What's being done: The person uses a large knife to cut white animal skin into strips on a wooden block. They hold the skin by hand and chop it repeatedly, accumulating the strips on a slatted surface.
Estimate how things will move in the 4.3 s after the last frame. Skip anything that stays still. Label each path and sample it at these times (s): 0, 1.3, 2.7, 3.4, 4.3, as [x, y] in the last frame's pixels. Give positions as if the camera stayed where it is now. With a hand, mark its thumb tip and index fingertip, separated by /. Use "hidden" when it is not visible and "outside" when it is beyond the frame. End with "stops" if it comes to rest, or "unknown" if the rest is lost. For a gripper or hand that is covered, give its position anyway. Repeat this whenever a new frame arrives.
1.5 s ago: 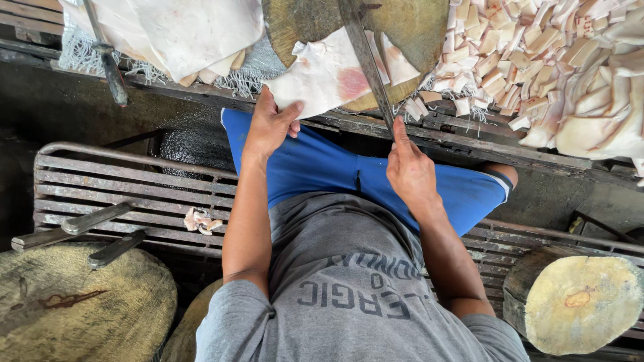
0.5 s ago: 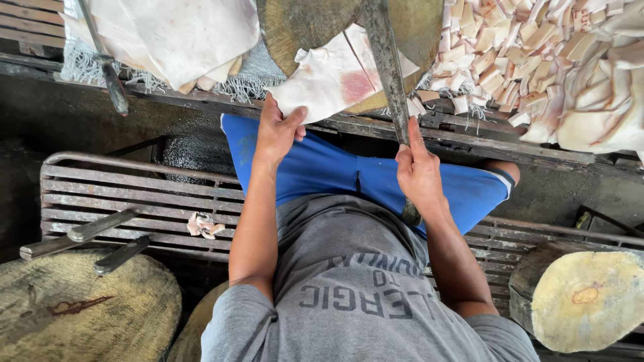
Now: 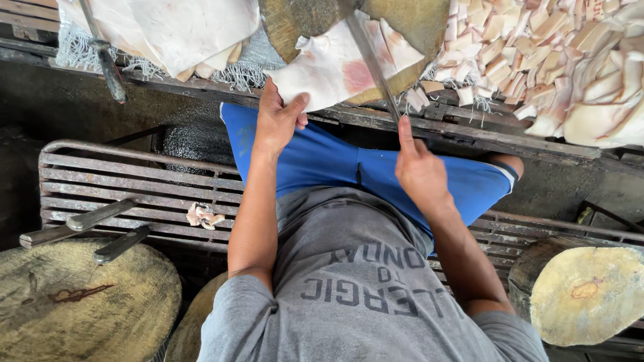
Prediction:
large machete knife: [375, 72] [521, 84] [375, 74] [373, 71] [459, 73]
white animal skin sheet with pink patch: [337, 66] [335, 67] [344, 69] [379, 51] [367, 51]
left hand: [306, 96]/[297, 81] [317, 96]/[305, 84] [320, 95]/[306, 90] [326, 87]/[318, 83] [313, 82]/[291, 71]
right hand: [410, 151]/[413, 122] [461, 159]/[509, 139] [401, 146]/[411, 114] [393, 138]/[400, 102] [434, 148]/[465, 123]

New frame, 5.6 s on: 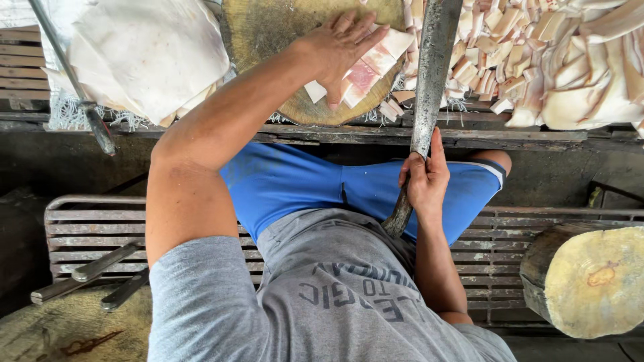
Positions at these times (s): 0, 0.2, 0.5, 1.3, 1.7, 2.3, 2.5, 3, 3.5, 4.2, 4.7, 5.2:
large machete knife: [429, 90] [429, 88] [422, 89] [424, 84] [400, 97] [368, 92] [378, 103] [357, 102] [353, 125] [436, 80] [393, 95] [378, 97]
white animal skin sheet with pink patch: [370, 64] [374, 65] [360, 79] [280, 22] [280, 22] hidden hidden hidden hidden hidden hidden hidden
triangular skin piece: [399, 42] [399, 42] [399, 42] [392, 47] [358, 95] [354, 100] [349, 107] [343, 111] [357, 95] hidden hidden hidden
white skin strip: hidden hidden hidden [264, 47] [264, 47] [264, 47] [264, 47] [264, 47] [264, 47] [281, 35] [360, 92] [356, 97]
left hand: [328, 110]/[385, 29] [331, 108]/[386, 30] [340, 91]/[345, 76] [384, 66]/[372, 46] [343, 110]/[344, 92] [341, 115]/[338, 103] [340, 113]/[338, 104] [340, 112]/[336, 104] [287, 75]/[276, 67] [282, 49]/[274, 25] [331, 110]/[343, 93] [325, 112]/[339, 96]
right hand: [415, 152]/[439, 119] [413, 150]/[438, 119] [410, 151]/[430, 120] [410, 153]/[432, 121] [406, 166]/[422, 131] [394, 169]/[401, 134] [404, 173]/[409, 138] [386, 177]/[387, 143] [397, 198]/[396, 167] [434, 146]/[450, 109] [408, 163]/[418, 133] [405, 168]/[406, 138]

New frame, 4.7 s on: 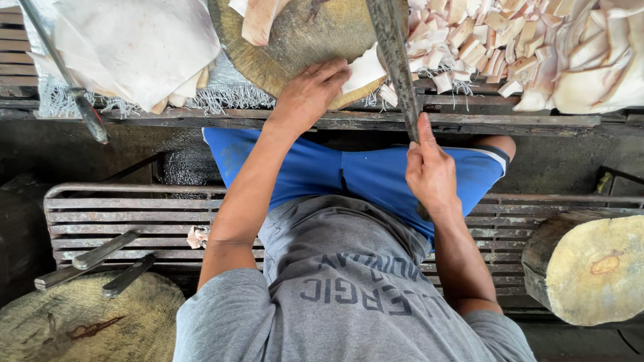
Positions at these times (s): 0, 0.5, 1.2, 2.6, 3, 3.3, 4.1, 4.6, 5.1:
large machete knife: [399, 72] [382, 75] [411, 71] [469, 56] [404, 69] [453, 68] [387, 71] [370, 74] [356, 76]
white skin strip: [363, 69] [359, 76] [353, 83] hidden hidden hidden hidden hidden hidden
wide white skin strip: hidden hidden hidden [322, 28] [345, 70] [344, 75] [341, 69] [338, 69] [333, 73]
left hand: [333, 91]/[345, 72] [327, 93]/[341, 76] [328, 94]/[339, 79] [300, 47]/[304, 24] [334, 78]/[330, 62] [321, 80]/[317, 71] [328, 75]/[326, 71] [325, 71]/[322, 67] [319, 73]/[311, 61]
right hand: [413, 146]/[424, 113] [410, 151]/[412, 118] [431, 158]/[444, 128] [459, 127]/[481, 90] [421, 143]/[434, 109] [429, 151]/[452, 124] [416, 149]/[421, 117] [406, 159]/[407, 127] [398, 163]/[398, 129]

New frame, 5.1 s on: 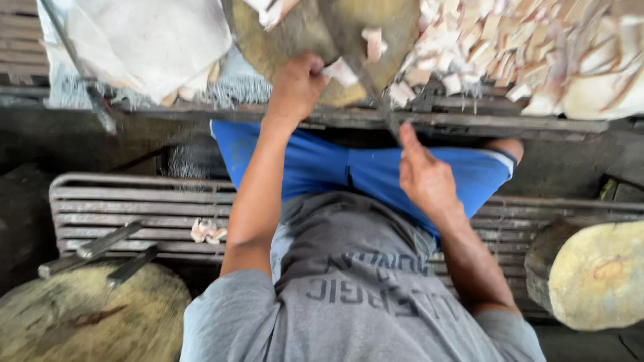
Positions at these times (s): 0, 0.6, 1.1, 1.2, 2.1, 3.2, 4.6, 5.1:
large machete knife: [362, 75] [427, 52] [452, 69] [435, 76] [337, 88] [325, 72] [370, 72] [404, 73]
narrow skin strip: hidden outside outside [360, 57] [399, 23] stops
pink-stained skin strip: hidden hidden outside [299, 17] hidden [270, 57] [338, 76] [341, 75]
left hand: [325, 72]/[317, 59] [290, 24]/outside [306, 20]/[302, 12] [331, 62]/[337, 50] unknown
right hand: [402, 162]/[402, 128] [441, 119]/[457, 88] [445, 144]/[466, 112] [431, 150]/[450, 118] [376, 166]/[381, 133] [360, 139]/[360, 102] [403, 160]/[405, 123] [414, 149]/[433, 121]

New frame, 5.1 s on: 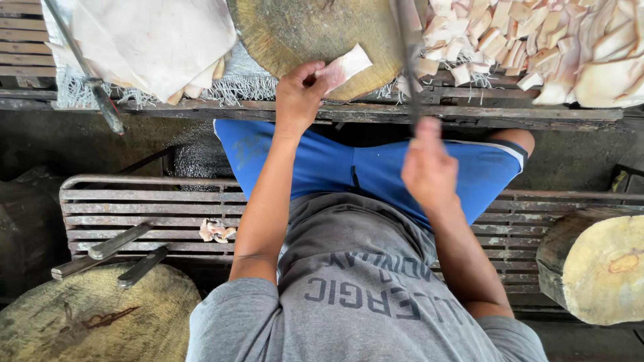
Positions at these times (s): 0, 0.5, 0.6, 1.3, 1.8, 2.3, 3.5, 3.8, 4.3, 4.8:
large machete knife: [409, 65] [433, 67] [361, 66] [386, 70] [380, 67] [474, 68] [471, 62] [367, 67] [367, 69] [418, 67]
narrow skin strip: [402, 13] [402, 13] [402, 13] [402, 13] [403, 1] outside [345, 73] [339, 80] [339, 74] [339, 70]
pink-stained skin strip: [343, 68] [344, 69] [340, 74] [335, 76] [373, 15] stops
left hand: [327, 78]/[322, 66] [329, 74]/[326, 61] [327, 75]/[324, 64] [326, 75]/[318, 67] [320, 62]/[312, 52] outside [327, 83]/[321, 78] [318, 88]/[315, 80] [320, 82]/[318, 67] [324, 81]/[320, 68]
right hand: [419, 144]/[438, 115] [426, 148]/[444, 121] [403, 150]/[402, 117] [419, 154]/[425, 123] [414, 147]/[420, 110] [459, 141]/[484, 106] [455, 139]/[483, 107] [405, 151]/[406, 118] [410, 149]/[416, 118] [416, 150]/[431, 122]

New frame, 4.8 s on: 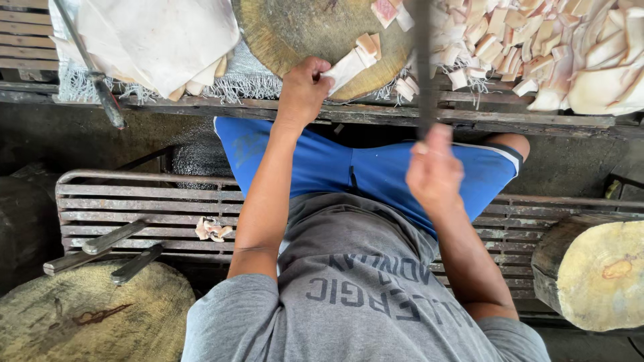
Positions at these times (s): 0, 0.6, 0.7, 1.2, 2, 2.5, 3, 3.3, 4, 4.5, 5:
large machete knife: [425, 68] [351, 71] [364, 72] [354, 73] [481, 25] [442, 63] [493, 74] [376, 68] [404, 68] [382, 68] [354, 72]
mottled skin strip: hidden hidden hidden hidden hidden [356, 48] [350, 67] [344, 76] stops
left hand: [330, 80]/[326, 68] [329, 76]/[321, 71] [328, 75]/[323, 68] [323, 76]/[311, 61] outside [344, 49]/[346, 40] [328, 77]/[323, 64] [327, 77]/[323, 67] [327, 81]/[324, 71] [328, 77]/[326, 72] [327, 75]/[326, 74]
right hand: [420, 150]/[436, 122] [400, 153]/[404, 120] [405, 152]/[407, 118] [408, 151]/[409, 118] [477, 81]/[502, 49] [438, 138]/[459, 105] [463, 150]/[499, 126] [411, 148]/[416, 113] [427, 148]/[438, 112] [412, 156]/[416, 119] [397, 154]/[400, 120]

